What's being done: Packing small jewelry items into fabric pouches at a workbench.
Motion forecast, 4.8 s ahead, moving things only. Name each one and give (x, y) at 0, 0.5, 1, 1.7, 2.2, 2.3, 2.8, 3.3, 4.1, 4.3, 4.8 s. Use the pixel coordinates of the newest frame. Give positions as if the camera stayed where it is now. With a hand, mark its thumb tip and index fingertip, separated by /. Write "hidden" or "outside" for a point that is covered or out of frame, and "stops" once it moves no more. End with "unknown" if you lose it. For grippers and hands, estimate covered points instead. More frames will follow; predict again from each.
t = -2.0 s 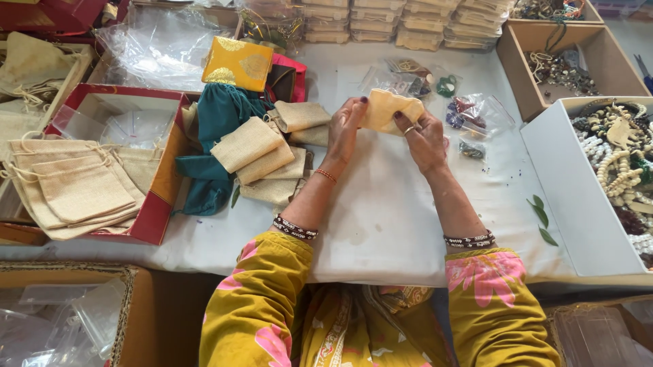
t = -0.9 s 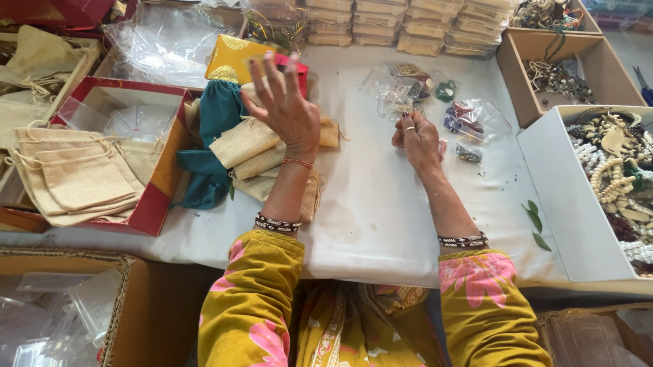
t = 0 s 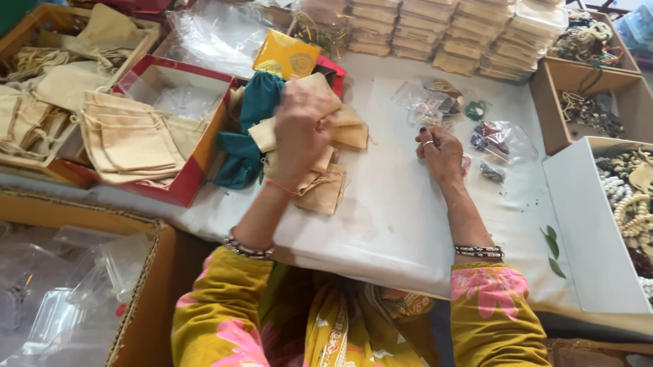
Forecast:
beige drawstring pouch: (138, 143) (128, 140) (174, 92) (421, 121) (407, 126) (407, 126) (401, 115) (399, 99) (408, 114) (405, 108) (403, 110)
red bead bracelet in clear bag: (465, 164) (465, 164) (465, 164) (465, 164) (465, 164) (465, 164) (459, 158) (453, 154) (423, 130) (422, 128) (430, 124)
left hand: (329, 117)/(324, 97) (146, 124)/(127, 98) (207, 87)/(209, 66) (411, 129)/(425, 107) (404, 134)/(405, 116) (402, 134)/(406, 115) (389, 125)/(395, 113) (392, 110)/(391, 96) (407, 142)/(410, 124) (406, 141)/(408, 118) (407, 140)/(412, 116)
right hand: (423, 131)/(418, 140) (420, 129)/(415, 138) (418, 132)/(415, 139) (417, 129)/(407, 131) (413, 134)/(407, 136) (416, 134)/(409, 135) (428, 140)/(427, 136) (450, 164)/(455, 138) (417, 138)/(424, 124) (411, 135)/(415, 131) (414, 128)/(429, 131)

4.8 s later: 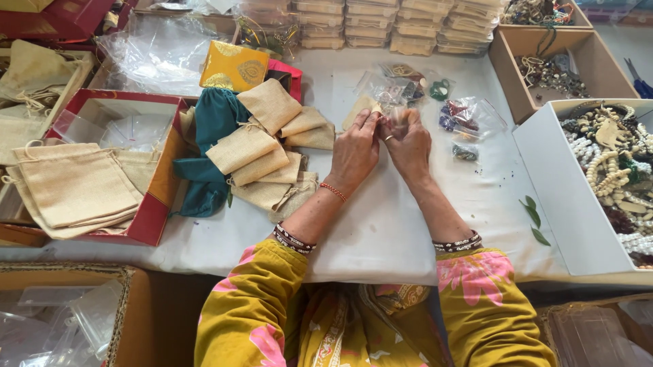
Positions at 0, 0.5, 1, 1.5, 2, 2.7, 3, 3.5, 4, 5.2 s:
beige drawstring pouch: (362, 111) (366, 112) (366, 111) (359, 110) (363, 111) (363, 111) (354, 102) (379, 104) hidden (383, 137)
left hand: (374, 137)/(375, 111) (377, 142)/(385, 117) (378, 144)/(388, 117) (368, 138)/(378, 109) (376, 143)/(388, 115) (374, 143)/(381, 110) (367, 135)/(372, 102) (384, 156)/(401, 122) (366, 134)/(378, 116) (376, 133)/(379, 121)
right hand: (378, 123)/(395, 125) (384, 126)/(395, 128) (386, 127)/(393, 126) (381, 126)/(387, 127) (383, 129)/(387, 127) (381, 129)/(375, 128) (373, 137)/(362, 127) (377, 154)/(374, 148) (392, 139)/(393, 108) (395, 130)/(395, 121)

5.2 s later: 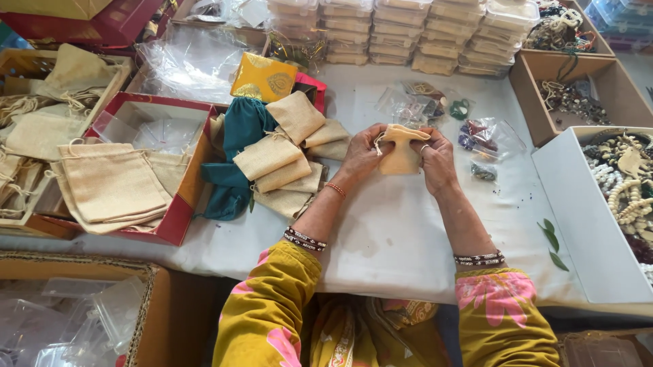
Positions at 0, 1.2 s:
left hand: (394, 145)/(397, 133) (370, 120)/(363, 99)

